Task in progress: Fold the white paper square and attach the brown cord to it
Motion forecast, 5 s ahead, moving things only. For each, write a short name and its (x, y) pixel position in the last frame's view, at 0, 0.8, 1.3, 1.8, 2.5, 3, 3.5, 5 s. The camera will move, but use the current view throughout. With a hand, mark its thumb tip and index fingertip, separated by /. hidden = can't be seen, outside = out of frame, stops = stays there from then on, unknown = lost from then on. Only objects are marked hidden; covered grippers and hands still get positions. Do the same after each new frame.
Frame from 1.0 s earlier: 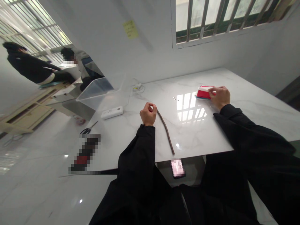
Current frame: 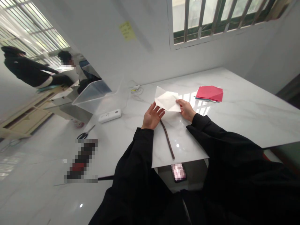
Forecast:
white paper square: (167, 100) (166, 102) (168, 103) (168, 106) (164, 108) (166, 109) stops
left hand: (153, 104)/(158, 101) (150, 103)/(155, 98) (159, 105)/(161, 100) (162, 107)/(163, 102) (164, 109)/(161, 105) (165, 110)/(163, 105) stops
right hand: (176, 101)/(177, 102) (172, 105)/(175, 104) (170, 106)/(172, 106) unknown

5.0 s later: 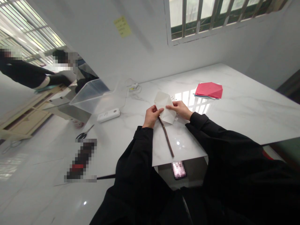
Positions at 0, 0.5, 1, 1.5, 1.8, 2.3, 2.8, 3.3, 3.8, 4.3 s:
white paper square: (165, 107) (165, 107) (166, 107) (166, 107) (167, 106) (169, 103) (168, 106) (167, 114) stops
left hand: (164, 109)/(162, 105) (164, 109)/(163, 105) (161, 105)/(161, 108) (158, 104)/(156, 108) (162, 105)/(159, 107) (166, 108)/(162, 109) (165, 108)/(162, 108) (162, 108)/(161, 106) (164, 108)/(162, 102) (164, 109)/(160, 101)

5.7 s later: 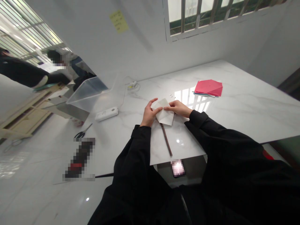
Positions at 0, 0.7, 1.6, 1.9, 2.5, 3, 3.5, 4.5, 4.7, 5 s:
white paper square: (164, 112) (164, 112) (164, 113) (165, 107) (168, 101) (166, 103) (165, 104) (163, 105) stops
left hand: (163, 108)/(158, 99) (163, 108)/(158, 99) (164, 108)/(160, 100) (161, 106)/(157, 98) (165, 109)/(163, 108) (167, 110)/(165, 109) (164, 106)/(160, 106) (162, 105)/(161, 104) stops
right hand: (163, 108)/(164, 111) (163, 108)/(164, 110) (164, 107)/(163, 108) (166, 102)/(166, 103) (169, 97)/(169, 100) (167, 101)/(166, 102) (166, 101)/(166, 103) (164, 104)/(164, 107) (163, 109)/(168, 111) (164, 109)/(169, 112)

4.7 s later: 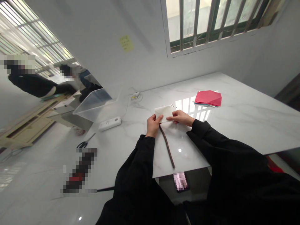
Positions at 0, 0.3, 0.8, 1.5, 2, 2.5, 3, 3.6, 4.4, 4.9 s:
white paper square: (164, 114) (164, 114) (164, 114) (157, 112) (154, 112) (157, 116) (158, 116) (162, 116) (165, 118) (166, 118)
small metal pin: hidden hidden hidden hidden (177, 109) (175, 107) (178, 111) (180, 109) (168, 118) (168, 118)
left hand: (164, 115)/(162, 113) (164, 115)/(163, 113) (165, 115)/(164, 114) (158, 112)/(157, 113) (154, 114)/(153, 115) (156, 117)/(156, 118) (157, 117)/(157, 118) (161, 117)/(161, 117) (166, 119)/(165, 118) (167, 119)/(166, 117)
right hand: (166, 119)/(171, 121) (167, 119)/(171, 121) (167, 118)/(169, 120) (184, 98)/(182, 102) (178, 108)/(178, 107) (177, 106)/(177, 107) (178, 111)/(179, 111) (179, 110)/(181, 110) (167, 119)/(167, 118) (168, 119)/(168, 118)

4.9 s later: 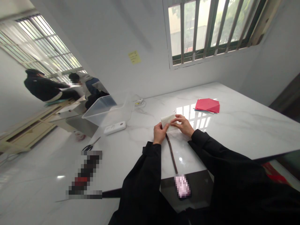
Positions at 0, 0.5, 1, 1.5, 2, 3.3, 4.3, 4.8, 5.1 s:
white paper square: (169, 122) (169, 123) (169, 123) (169, 122) (169, 121) (175, 120) stops
brown stick-like cord: (171, 150) (171, 150) (171, 150) (171, 150) (171, 150) (171, 150) (159, 136) stops
left hand: (170, 123)/(169, 122) (170, 124)/(169, 122) (170, 124)/(169, 122) (171, 124)/(170, 122) (171, 124)/(170, 121) (157, 120)/(157, 120) (168, 118)/(169, 114) (170, 121)/(172, 116) (170, 121)/(172, 116)
right hand: (171, 124)/(171, 123) (171, 123)/(171, 123) (171, 124)/(171, 124) (171, 123)/(171, 124) (171, 122)/(172, 123) (176, 120)/(174, 119) (177, 117)/(176, 117) (175, 119)/(175, 118) (175, 119)/(176, 118)

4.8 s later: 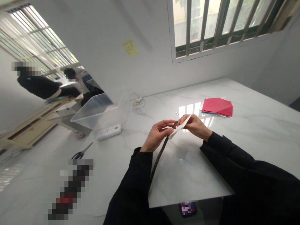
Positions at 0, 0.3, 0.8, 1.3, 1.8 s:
brown stick-like cord: (159, 156) (159, 156) (159, 157) (160, 156) (164, 160)
right hand: (180, 126)/(180, 125) (179, 126)/(181, 125) (179, 126)/(180, 124) (180, 126)/(178, 122) (180, 124)/(176, 120)

